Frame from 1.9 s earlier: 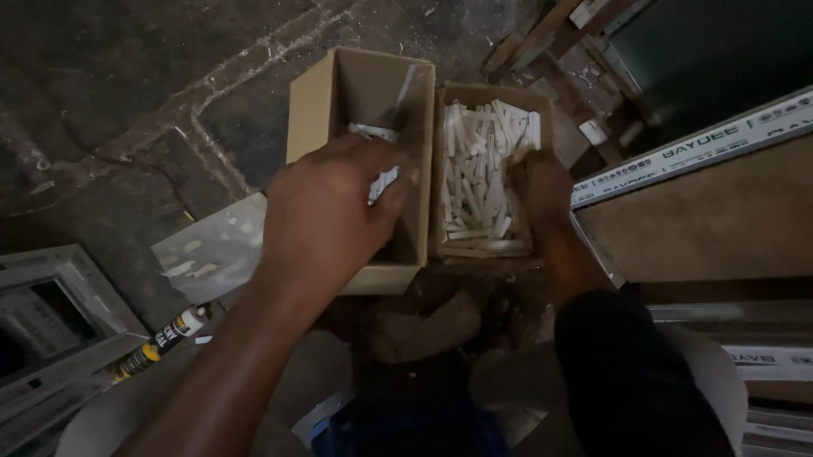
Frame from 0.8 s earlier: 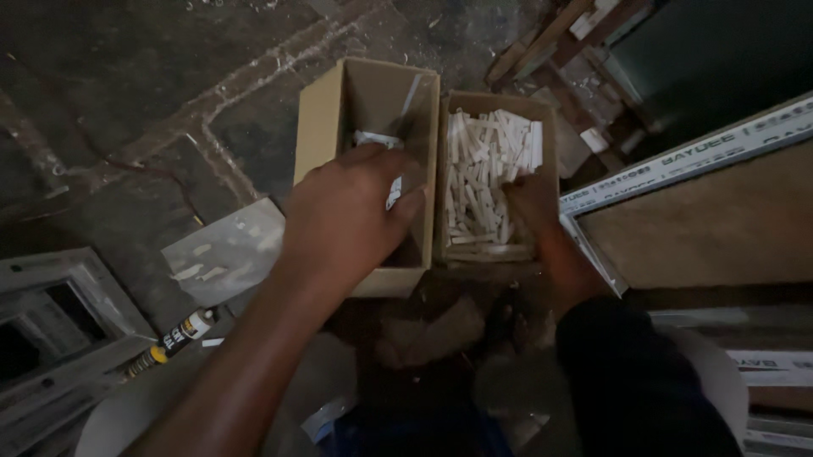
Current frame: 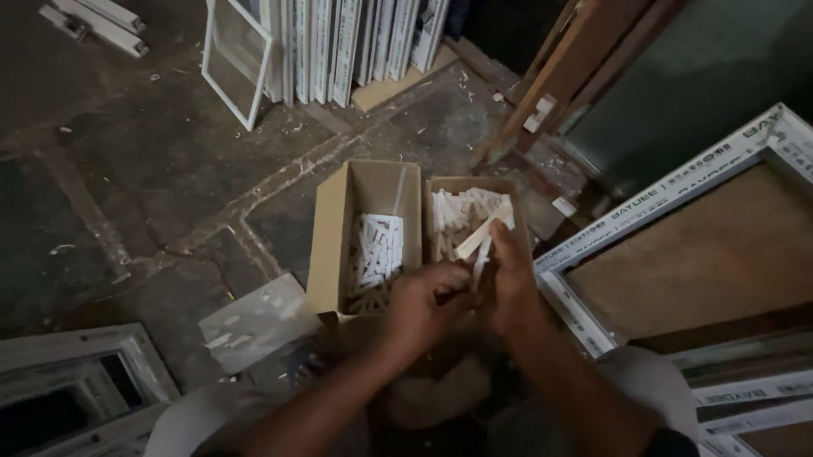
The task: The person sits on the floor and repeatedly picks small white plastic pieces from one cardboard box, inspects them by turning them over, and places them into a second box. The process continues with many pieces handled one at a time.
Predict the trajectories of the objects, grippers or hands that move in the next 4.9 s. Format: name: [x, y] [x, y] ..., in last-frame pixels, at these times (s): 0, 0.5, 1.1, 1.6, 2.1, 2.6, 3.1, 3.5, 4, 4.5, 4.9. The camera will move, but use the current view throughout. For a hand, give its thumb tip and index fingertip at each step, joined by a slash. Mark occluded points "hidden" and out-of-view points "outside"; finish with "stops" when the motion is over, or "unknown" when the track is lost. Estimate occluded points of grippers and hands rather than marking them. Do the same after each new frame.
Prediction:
white plastic channel piece: [483, 232] [473, 228] [472, 224] [445, 242] [406, 231] [412, 233] [414, 235] [420, 246] [436, 256] [442, 256] [443, 255]
white plastic strip with peg: [481, 259] [466, 258] [475, 273] [464, 258] [463, 261] [453, 248] [455, 247] [451, 253] stops
left hand: [476, 298]/[472, 281] [468, 288]/[451, 272] [457, 261]/[442, 244] [441, 265]/[434, 247] [410, 248]/[403, 233] [418, 255]/[413, 247] [422, 257]/[414, 246] [428, 265]/[426, 243] [437, 275]/[441, 252] [445, 284]/[450, 237] [445, 285]/[454, 240]
right hand: [497, 228]/[476, 232] [472, 248]/[461, 234] [480, 226]/[468, 238] [444, 254]/[437, 256] [469, 261]/[470, 227] [466, 241]/[469, 228] [463, 242]/[467, 223] [454, 248]/[459, 223] [442, 263]/[447, 236] [454, 251]/[449, 234] [453, 252]/[443, 244]

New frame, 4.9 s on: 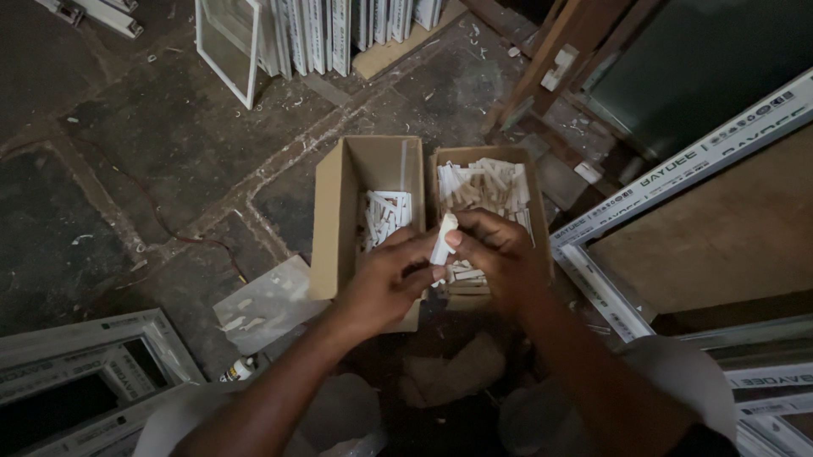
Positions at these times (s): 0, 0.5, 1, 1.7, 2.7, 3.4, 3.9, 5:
white plastic channel piece: [442, 241] [418, 227] [412, 227] [407, 219] [415, 215] [365, 234] hidden hidden
white plastic strip with peg: [446, 240] [420, 227] [416, 226] [409, 219] [417, 215] [365, 234] hidden hidden
left hand: [443, 274]/[453, 224] [423, 251]/[416, 228] [415, 239]/[409, 232] [405, 230]/[397, 200] [405, 233]/[397, 184] [365, 239]/[354, 234] [361, 221]/[347, 199] [381, 219]/[372, 197]
right hand: [453, 237]/[443, 227] [442, 237]/[436, 225] [432, 253]/[433, 248] [430, 261]/[428, 249] [436, 250]/[448, 236] [543, 180]/[551, 164] [509, 204]/[513, 196] [463, 280]/[471, 270]

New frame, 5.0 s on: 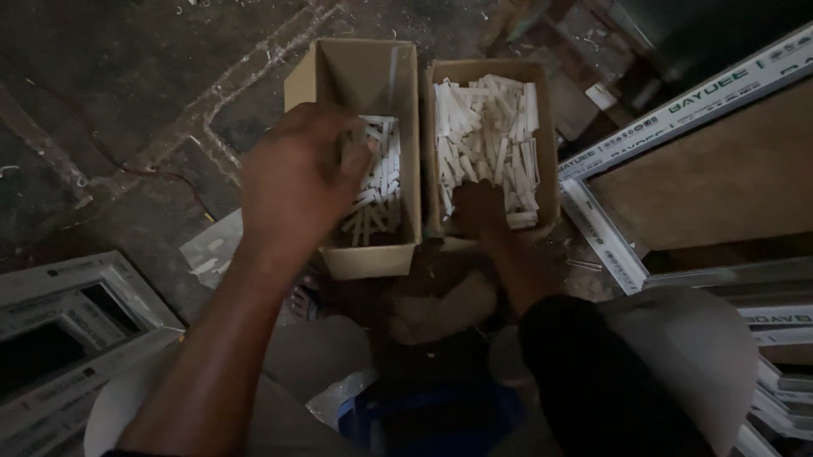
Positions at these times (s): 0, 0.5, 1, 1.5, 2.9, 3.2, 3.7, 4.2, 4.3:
white plastic channel piece: hidden hidden hidden [497, 201] [422, 160] [426, 168] [433, 175] [448, 166] [448, 166]
white plastic strip with peg: hidden hidden hidden [529, 116] [451, 173] [446, 178] [444, 180] [453, 166] [453, 165]
left hand: [367, 149]/[355, 119] [373, 152]/[363, 131] [369, 159]/[358, 127] [477, 261]/[459, 217] [427, 189]/[422, 173] [430, 198]/[426, 181] [434, 208]/[431, 188] [445, 217]/[441, 175] [448, 216]/[442, 169]
right hand: [454, 215]/[463, 204] [446, 209]/[454, 192] [471, 152]/[472, 164] [534, 131]/[509, 140] [453, 180]/[453, 164] [452, 185]/[449, 172] [448, 185]/[448, 172] [456, 169]/[459, 149] [455, 169]/[461, 142]

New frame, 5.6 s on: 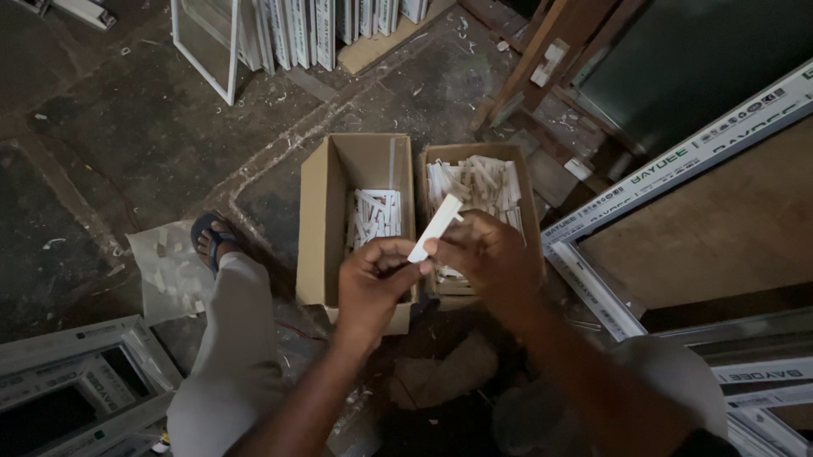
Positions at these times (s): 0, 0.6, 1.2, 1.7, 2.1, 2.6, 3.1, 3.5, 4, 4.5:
white plastic channel piece: [433, 228] [433, 225] [436, 224] [438, 223] [435, 225] [437, 230] [437, 238] [424, 259] [427, 265] [415, 253]
white plastic strip with peg: [436, 228] [436, 225] [439, 224] [440, 225] [436, 223] [440, 228] [439, 236] [425, 259] [429, 265] [416, 252]
left hand: [425, 266]/[417, 249] [419, 259]/[418, 242] [428, 266]/[425, 245] [419, 259]/[412, 234] [404, 248]/[411, 238] [417, 263]/[417, 245] [431, 277]/[431, 253] [411, 258]/[409, 224] [418, 258]/[419, 236] [400, 249]/[396, 226]
right hand: [433, 244]/[438, 234] [444, 233]/[436, 221] [447, 228]/[440, 223] [445, 227]/[448, 222] [467, 214]/[451, 203] [462, 217]/[449, 198] [440, 235]/[437, 201] [424, 265]/[426, 232] [430, 265]/[425, 247] [421, 272]/[422, 252]

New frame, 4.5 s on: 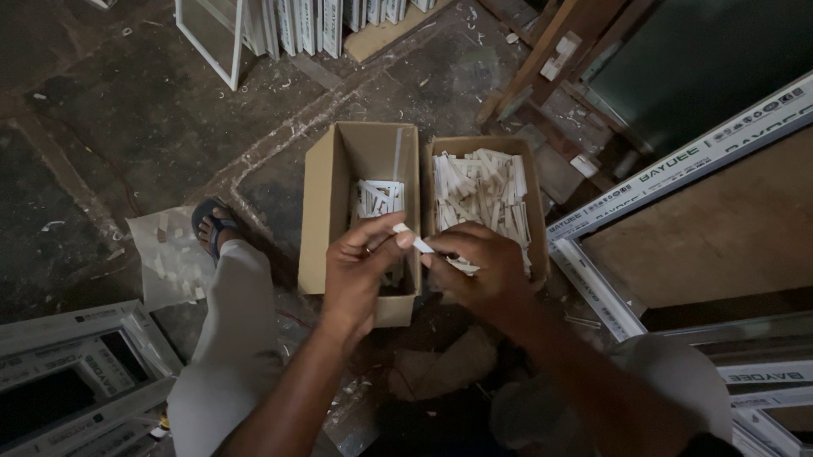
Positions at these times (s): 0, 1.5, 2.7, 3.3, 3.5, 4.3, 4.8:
white plastic channel piece: [420, 245] [419, 224] [410, 223] [433, 229] [437, 232] hidden hidden
white plastic strip with peg: [422, 245] [420, 224] [411, 223] [432, 232] [437, 234] hidden hidden
left hand: [405, 241]/[402, 217] [386, 215]/[392, 206] [370, 220]/[373, 203] [394, 236]/[395, 220] [401, 239]/[405, 215] [363, 262]/[345, 253] [375, 242]/[358, 229]
right hand: [426, 264]/[428, 244] [447, 245]/[446, 231] [450, 230]/[444, 218] [467, 238]/[467, 226] [471, 240]/[470, 227] [541, 185]/[536, 182] [505, 248]/[518, 247]

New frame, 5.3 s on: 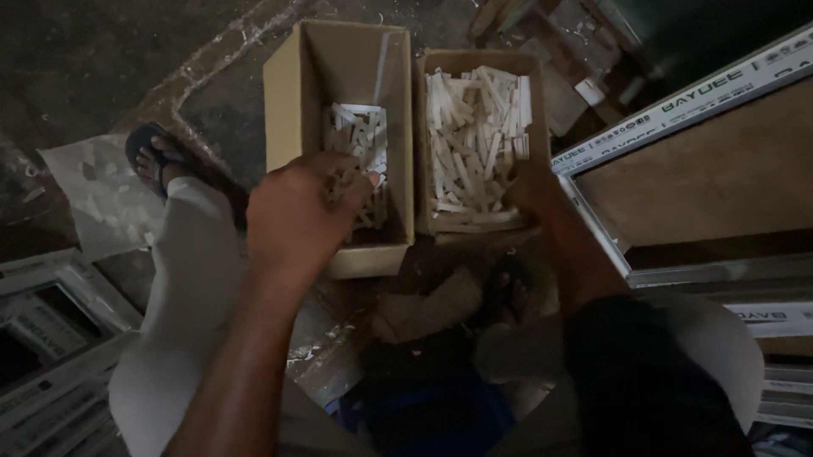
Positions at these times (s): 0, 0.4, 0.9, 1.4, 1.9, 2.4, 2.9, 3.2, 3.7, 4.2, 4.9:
white plastic channel piece: hidden hidden hidden [502, 110] [488, 131] [439, 161] [418, 135] [412, 140] [416, 141] [424, 146] [439, 155]
white plastic strip with peg: hidden hidden hidden [541, 116] [525, 159] [491, 181] [515, 108] [449, 168] [447, 165] [452, 162] [453, 160]
left hand: [373, 182]/[349, 164] [372, 184]/[354, 165] [377, 190]/[364, 161] [393, 186]/[390, 163] [464, 216]/[458, 183] [430, 190]/[421, 170] [397, 177]/[394, 158] [399, 182]/[396, 171] [410, 186]/[409, 176] [418, 192]/[409, 176] [431, 206]/[425, 177]
right hand: [501, 206]/[512, 181] [497, 179]/[505, 180] [493, 194]/[499, 191] [500, 122]/[504, 127] [505, 139]/[493, 149] [458, 169]/[430, 160] [519, 117]/[512, 112] [450, 162]/[441, 147] [451, 165]/[445, 156] [453, 159]/[451, 155] [459, 156]/[453, 145]

